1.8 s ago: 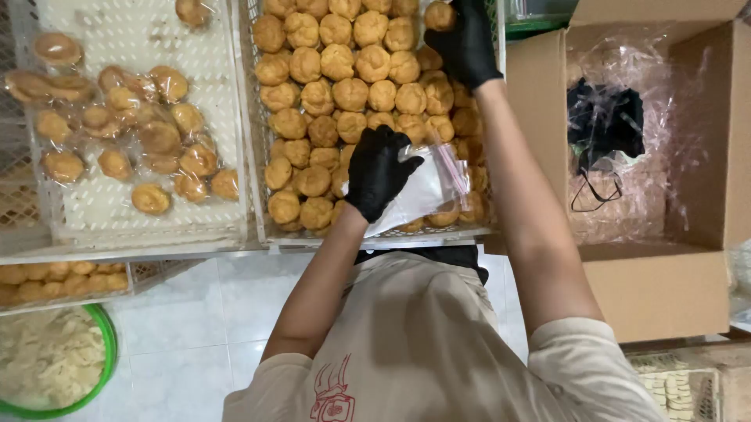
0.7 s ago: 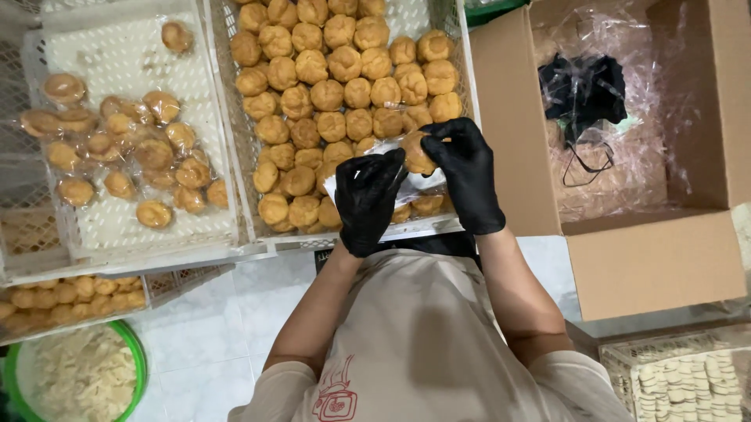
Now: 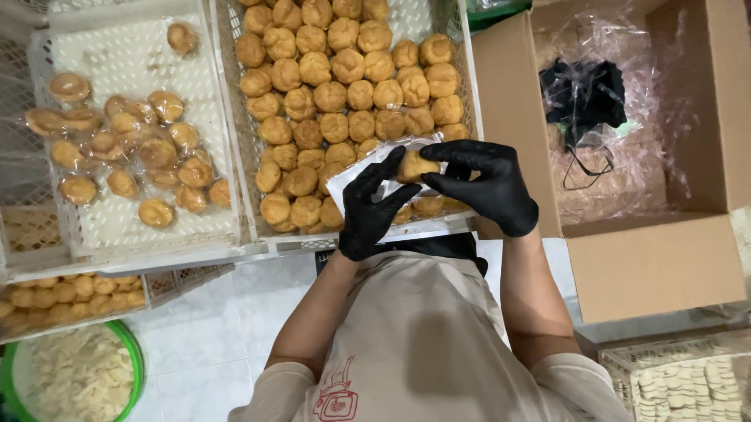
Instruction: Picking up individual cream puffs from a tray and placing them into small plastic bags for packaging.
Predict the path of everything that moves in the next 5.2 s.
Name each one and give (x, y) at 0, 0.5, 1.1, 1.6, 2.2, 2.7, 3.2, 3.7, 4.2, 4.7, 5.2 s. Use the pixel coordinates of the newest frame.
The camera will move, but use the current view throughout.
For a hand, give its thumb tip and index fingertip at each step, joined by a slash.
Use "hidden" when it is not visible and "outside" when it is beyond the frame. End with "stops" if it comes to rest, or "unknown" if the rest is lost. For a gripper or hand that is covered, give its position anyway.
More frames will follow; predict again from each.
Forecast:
golden cream puff: (414, 165) (410, 192) (414, 201) (417, 208) (403, 192) (409, 188) (404, 224) (108, 171) stops
golden cream puff: (437, 49) (437, 49) (437, 49) (437, 49) (437, 49) (437, 49) (437, 49) (437, 49) (437, 49) (417, 26) (435, 155)
small clear plastic bag: (397, 172) (382, 189) (334, 208) (358, 227) (305, 212) (351, 182) (340, 207) (76, 111) (76, 111) (76, 111) hidden
small clear plastic bag: hidden hidden hidden hidden hidden hidden hidden (390, 167) (372, 161) (371, 163) (405, 173)
left hand: (422, 187)/(403, 154) (425, 195)/(419, 165) (424, 190)/(413, 163) (429, 186)/(423, 157) (390, 166)/(395, 138) (393, 158)/(406, 139) (392, 208)/(384, 167) (278, 159)/(285, 117) (346, 146)/(342, 133) (348, 149)/(351, 140) (422, 192)/(406, 150)
right hand: (419, 177)/(426, 153) (421, 184)/(422, 176) (416, 181)/(415, 185) (418, 165)/(423, 152) (600, 125)/(599, 117) (422, 190)/(429, 165) (418, 181)/(409, 174) (401, 152)/(399, 148) (371, 106)/(377, 99) (405, 36)/(413, 23) (424, 167)/(428, 129)

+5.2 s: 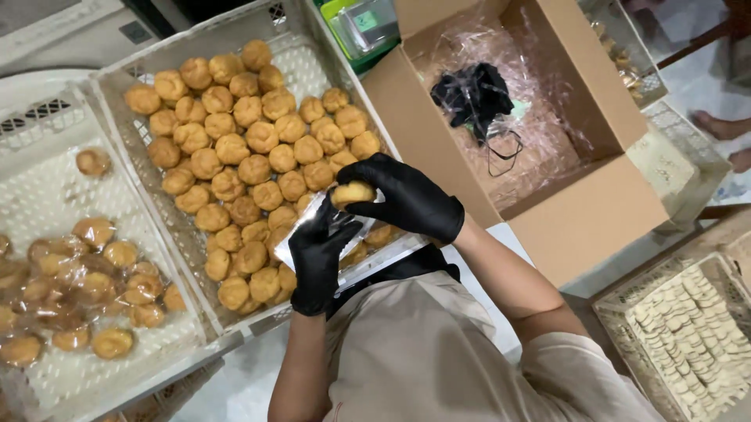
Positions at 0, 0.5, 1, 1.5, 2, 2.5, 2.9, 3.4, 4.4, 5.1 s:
golden cream puff: (353, 195) (379, 211) (379, 218) (374, 225) (320, 245) (338, 251) (300, 244) (302, 247) outside outside
golden cream puff: (336, 101) (336, 101) (336, 101) (336, 101) (336, 101) (336, 101) (336, 101) (336, 101) hidden (351, 197)
small clear plastic bag: (340, 216) (357, 220) (367, 225) (363, 236) (326, 240) (338, 246) (308, 238) (304, 242) outside outside
small clear plastic bag: hidden hidden hidden hidden hidden hidden hidden hidden (360, 193) (322, 210)
left hand: (362, 228)/(334, 195) (376, 225)/(350, 202) (377, 235)/(345, 215) (384, 238)/(354, 211) (358, 224)/(332, 200) (368, 222)/(351, 194) (317, 216)/(306, 189) (305, 232)/(301, 213) (355, 187)/(338, 174) (297, 192)/(297, 180)
right hand: (347, 209)/(338, 175) (371, 216)/(368, 193) (388, 217)/(384, 201) (390, 226)/(382, 212) (355, 220)/(351, 212) (398, 152)/(409, 146) (497, 106)/(488, 107) (340, 222)/(332, 194) (315, 114)/(310, 90) (343, 190)/(338, 179)

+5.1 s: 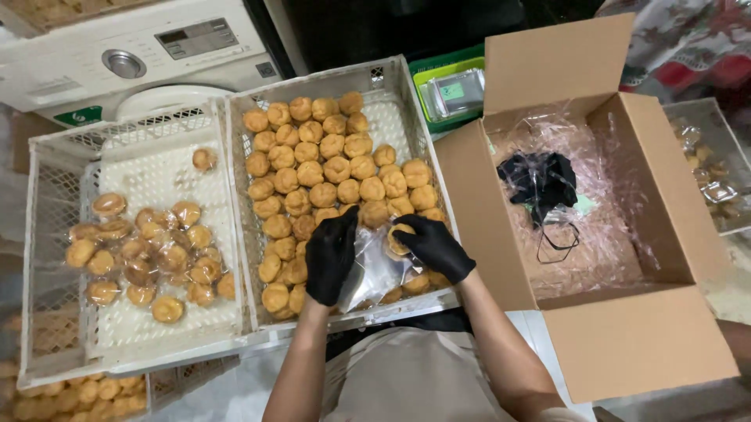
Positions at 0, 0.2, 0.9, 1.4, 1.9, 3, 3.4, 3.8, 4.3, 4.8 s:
golden cream puff: (400, 239) (404, 220) (390, 229) (389, 236) (389, 239) (406, 270) (412, 281) (417, 283) (413, 276) (413, 271)
small clear plastic bag: (371, 244) (370, 238) (377, 241) (381, 246) (384, 243) (389, 266) (406, 272) (415, 276) (415, 269) (415, 266)
left hand: (354, 223)/(357, 212) (357, 232)/(355, 223) (392, 250)/(377, 227) (387, 256)/(375, 228) (396, 259)/(375, 232) (414, 265)/(401, 245) (419, 261)/(407, 238) (434, 270)/(423, 240) (418, 257)/(413, 225) (413, 266)/(421, 239)
right hand: (394, 231)/(392, 220) (399, 213)/(403, 195) (396, 234)/(400, 213) (401, 239)/(394, 226) (405, 244)/(401, 231) (396, 265)/(400, 264) (402, 259)/(409, 269) (419, 246)/(427, 238) (552, 222)/(553, 213) (423, 269)/(435, 250)

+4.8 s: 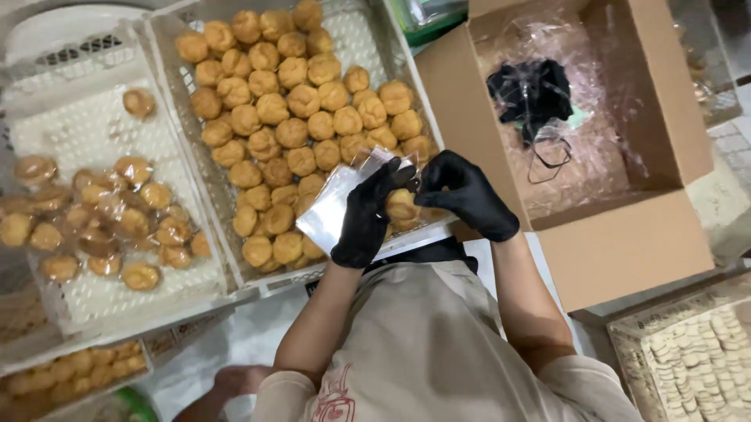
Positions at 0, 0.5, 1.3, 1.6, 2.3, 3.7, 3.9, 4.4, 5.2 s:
golden cream puff: (402, 206) (371, 250) (177, 159) stops
golden cream puff: (357, 79) (357, 79) (357, 79) (357, 79) (345, 72) (453, 168) (449, 175) (455, 183) (441, 201)
small clear plastic bag: (404, 200) (369, 246) (177, 159) stops
small clear plastic bag: hidden hidden (354, 179) (359, 185) (318, 194) (417, 186) (422, 190) (439, 195) (435, 208)
left hand: (405, 201)/(412, 170) (342, 226)/(330, 196) (365, 180)/(342, 156) (341, 179)/(342, 169) (313, 183)/(298, 167) (436, 201)/(416, 168) (440, 197)/(419, 165) (457, 200)/(440, 170) (454, 211)/(441, 178)
right hand: (416, 203)/(428, 180) (391, 235)/(385, 235) (362, 174)/(363, 156) (369, 180)/(372, 163) (343, 89)/(346, 57) (445, 180)/(457, 153) (450, 187)/(455, 164) (469, 193)/(473, 175) (461, 204)/(461, 197)

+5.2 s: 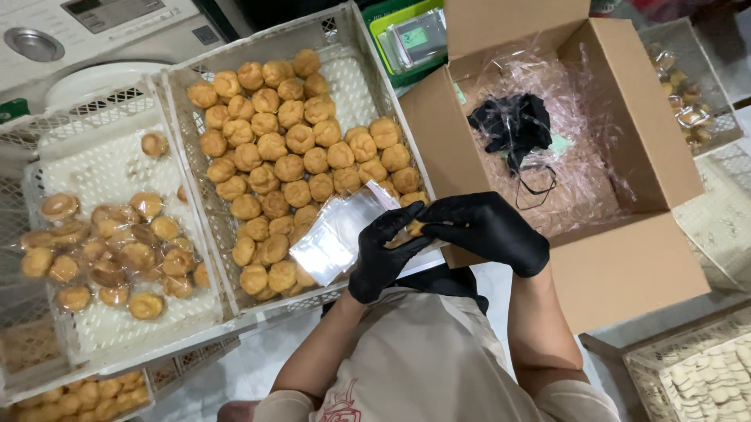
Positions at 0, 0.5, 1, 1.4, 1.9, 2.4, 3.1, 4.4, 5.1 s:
golden cream puff: (417, 225) (418, 227) (417, 238) (417, 246) (420, 242) (418, 226) (400, 238) (167, 179) (167, 179)
small clear plastic bag: (408, 232) (415, 230) (408, 236) (413, 238) (419, 236) (421, 219) (400, 236) (167, 179) (167, 179)
left hand: (430, 235)/(416, 204) (428, 237)/(410, 198) (431, 234)/(413, 206) (429, 231)/(419, 199) (431, 224)/(428, 201) (420, 218)/(425, 194) (379, 224)/(389, 205) (408, 236)/(409, 222) (361, 202)/(352, 194)
right hand: (429, 227)/(429, 221) (426, 217)/(419, 213) (423, 219)/(425, 228) (423, 206)/(436, 191) (560, 171)/(550, 186) (486, 221)/(592, 116) (403, 220)/(395, 212) (380, 231)/(381, 193) (391, 209)/(400, 225)

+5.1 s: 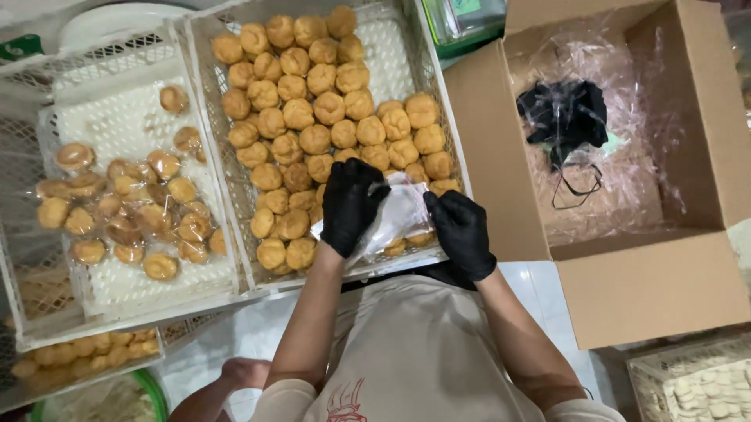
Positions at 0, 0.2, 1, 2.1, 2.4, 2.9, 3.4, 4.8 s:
golden cream puff: hidden hidden (339, 79) (414, 188) (425, 204) (425, 231) (447, 246) (409, 235)
small clear plastic bag: (401, 202) (394, 198) (347, 201) (392, 206) (415, 217) (421, 233) (447, 236) (409, 232)
left hand: (390, 187)/(382, 178) (378, 195)/(372, 190) (339, 191)/(334, 186) (415, 208)/(398, 180) (434, 225)/(423, 189) (446, 236)/(438, 209) (460, 235)/(454, 193) (400, 247)/(402, 212)
right hand: (423, 200)/(431, 218) (395, 215)/(405, 216) (325, 94)/(344, 68) (429, 198)/(429, 173) (446, 209)/(441, 195) (449, 241)/(450, 243) (461, 196)/(469, 197) (425, 222)/(421, 205)

